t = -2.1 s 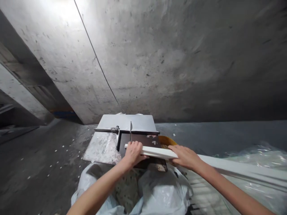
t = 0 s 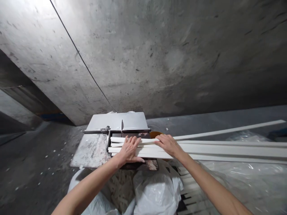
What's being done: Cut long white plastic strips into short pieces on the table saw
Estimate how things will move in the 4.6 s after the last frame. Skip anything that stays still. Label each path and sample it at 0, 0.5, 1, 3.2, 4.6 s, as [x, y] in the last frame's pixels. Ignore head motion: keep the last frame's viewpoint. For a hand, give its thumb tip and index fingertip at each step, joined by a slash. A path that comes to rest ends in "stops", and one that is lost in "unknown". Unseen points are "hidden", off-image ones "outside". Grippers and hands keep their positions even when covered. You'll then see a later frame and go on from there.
bundle of long white plastic strips: [193, 148] [191, 146] [178, 149] [165, 143] [178, 142]
left hand: [146, 163]/[141, 138] [146, 163]/[140, 137] [146, 162]/[138, 137] [132, 153]/[123, 134] [132, 152]/[121, 134]
right hand: [155, 141]/[156, 141] [151, 136]/[156, 141] [167, 154]/[164, 163] [155, 135]/[155, 135] [153, 149]/[151, 135]

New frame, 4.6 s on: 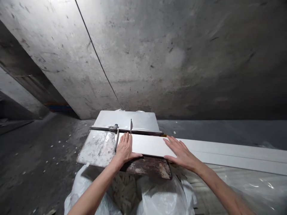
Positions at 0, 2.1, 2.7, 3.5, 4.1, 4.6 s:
bundle of long white plastic strips: [200, 152] [157, 124] [191, 148] [183, 147] [182, 146] [184, 142]
left hand: [143, 157]/[131, 135] [152, 134]/[141, 119] [157, 157]/[144, 136] [142, 151]/[132, 135] [142, 151]/[131, 134] [125, 146]/[125, 132]
right hand: [165, 155]/[164, 140] [143, 129]/[143, 120] [151, 151]/[149, 135] [150, 149]/[147, 138] [162, 136]/[161, 133] [141, 145]/[142, 131]

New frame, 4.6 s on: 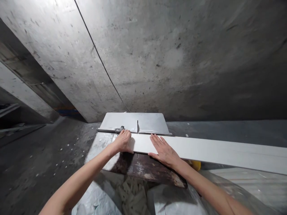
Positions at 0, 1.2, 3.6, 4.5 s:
bundle of long white plastic strips: [202, 150] [204, 155] [217, 157] [192, 153]
left hand: [131, 152]/[131, 137] [126, 198]/[130, 168] [192, 167]/[184, 141] [167, 160]/[166, 144]
right hand: [149, 152]/[150, 136] [143, 157]/[144, 141] [139, 156]/[137, 141] [156, 167]/[152, 171]

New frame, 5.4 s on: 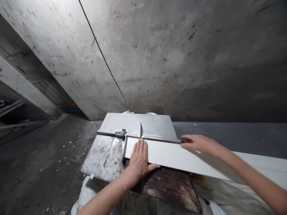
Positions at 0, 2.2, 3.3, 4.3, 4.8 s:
bundle of long white plastic strips: [202, 160] [241, 171] [202, 161] [193, 160] [192, 159]
left hand: [160, 167]/[146, 143] [201, 180]/[196, 146] [173, 170]/[165, 148] [159, 168]/[138, 141] [156, 167]/[138, 141]

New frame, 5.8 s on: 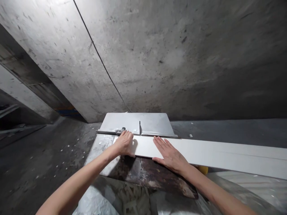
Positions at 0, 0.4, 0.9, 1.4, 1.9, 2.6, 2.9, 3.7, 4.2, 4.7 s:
bundle of long white plastic strips: [202, 153] [208, 132] [218, 162] [207, 159] [212, 136] [225, 163] [211, 161] [209, 132] [225, 164] [209, 160]
sliding saw table top with fence: [134, 139] [135, 125] [134, 143] [134, 143] [135, 126] [134, 143] [134, 143] [135, 125] [134, 143] [134, 143]
bunch of short white plastic pieces: hidden [135, 129] [134, 164] hidden hidden hidden hidden hidden hidden hidden
bunch of short white plastic pieces: hidden hidden hidden hidden [135, 130] [131, 190] hidden hidden hidden hidden
bunch of short white plastic pieces: hidden hidden hidden hidden hidden hidden hidden [135, 128] [134, 156] hidden
left hand: [134, 154]/[133, 139] [135, 138]/[134, 125] [128, 184]/[133, 153] [132, 165]/[130, 136] [135, 140]/[133, 121] [126, 205]/[131, 170] [128, 171]/[125, 152] [136, 138]/[133, 120] [131, 178]/[132, 147] [130, 169]/[126, 141]
right hand: [154, 157]/[154, 139] [151, 138]/[151, 124] [158, 164]/[159, 146] [137, 161]/[138, 144] [146, 139]/[146, 126] [152, 164]/[151, 144] [130, 160]/[132, 142] [147, 137]/[147, 124] [157, 164]/[156, 144] [128, 158]/[130, 140]

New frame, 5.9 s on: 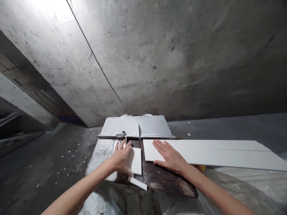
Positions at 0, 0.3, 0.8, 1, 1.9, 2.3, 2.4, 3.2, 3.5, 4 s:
bundle of long white plastic strips: [211, 153] [188, 152] [185, 147] [181, 131] [181, 151] [174, 150] [174, 149] [180, 145] [185, 152] [163, 150]
sliding saw table top with fence: [134, 143] [134, 143] [134, 139] [135, 127] [134, 142] [134, 142] [134, 141] [134, 137] [134, 142] [134, 142]
bunch of short white plastic pieces: [135, 161] [135, 183] [135, 173] [135, 173] hidden hidden hidden hidden hidden hidden
bunch of short white plastic pieces: hidden hidden hidden [135, 130] [135, 191] [137, 177] [137, 177] [137, 177] [137, 177] hidden
bunch of short white plastic pieces: hidden hidden hidden hidden hidden hidden hidden [135, 142] [135, 180] [135, 180]
left hand: [134, 179]/[134, 150] [129, 181]/[127, 162] [137, 156]/[133, 131] [137, 140]/[132, 122] [132, 208]/[133, 173] [136, 162]/[130, 135] [138, 159]/[133, 133] [138, 153]/[133, 133] [133, 194]/[134, 164] [136, 160]/[131, 135]
right hand: [155, 160]/[152, 143] [135, 158]/[136, 141] [146, 154]/[145, 138] [145, 139]/[145, 127] [139, 159]/[139, 142] [134, 152]/[138, 135] [141, 156]/[143, 138] [149, 151]/[149, 136] [150, 160]/[150, 143] [135, 153]/[137, 137]

